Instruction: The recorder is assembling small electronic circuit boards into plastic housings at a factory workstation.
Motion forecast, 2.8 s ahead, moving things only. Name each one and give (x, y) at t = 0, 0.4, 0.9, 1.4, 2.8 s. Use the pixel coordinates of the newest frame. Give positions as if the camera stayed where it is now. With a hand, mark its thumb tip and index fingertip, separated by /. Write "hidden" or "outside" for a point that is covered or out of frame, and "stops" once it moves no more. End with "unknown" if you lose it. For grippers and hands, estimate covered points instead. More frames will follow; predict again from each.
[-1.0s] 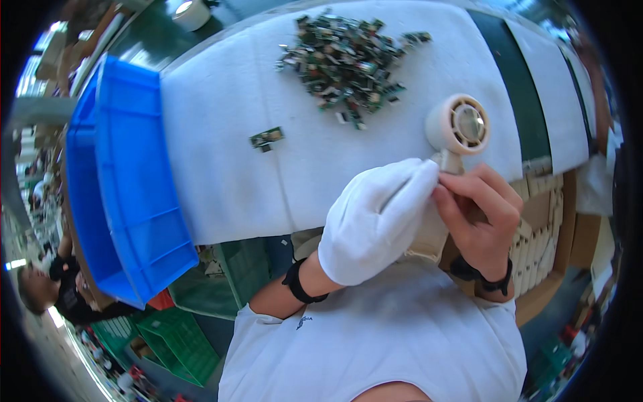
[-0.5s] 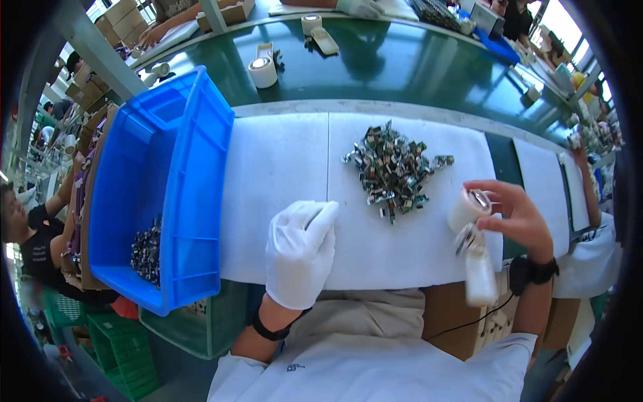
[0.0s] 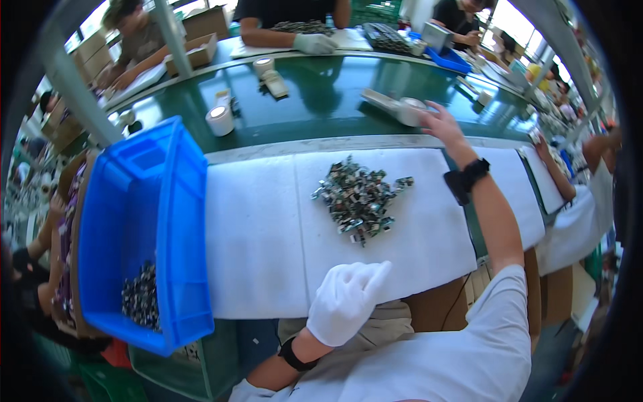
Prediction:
white handheld fan housing: (402, 109) (365, 104) stops
left hand: (372, 286)/(392, 272) (365, 291)/(383, 273) (365, 295)/(383, 278) (360, 295)/(384, 282) (359, 295)/(383, 283)
right hand: (420, 109)/(422, 104) (429, 214)/(426, 195) (461, 248)/(452, 249) (462, 247)/(452, 248) unknown

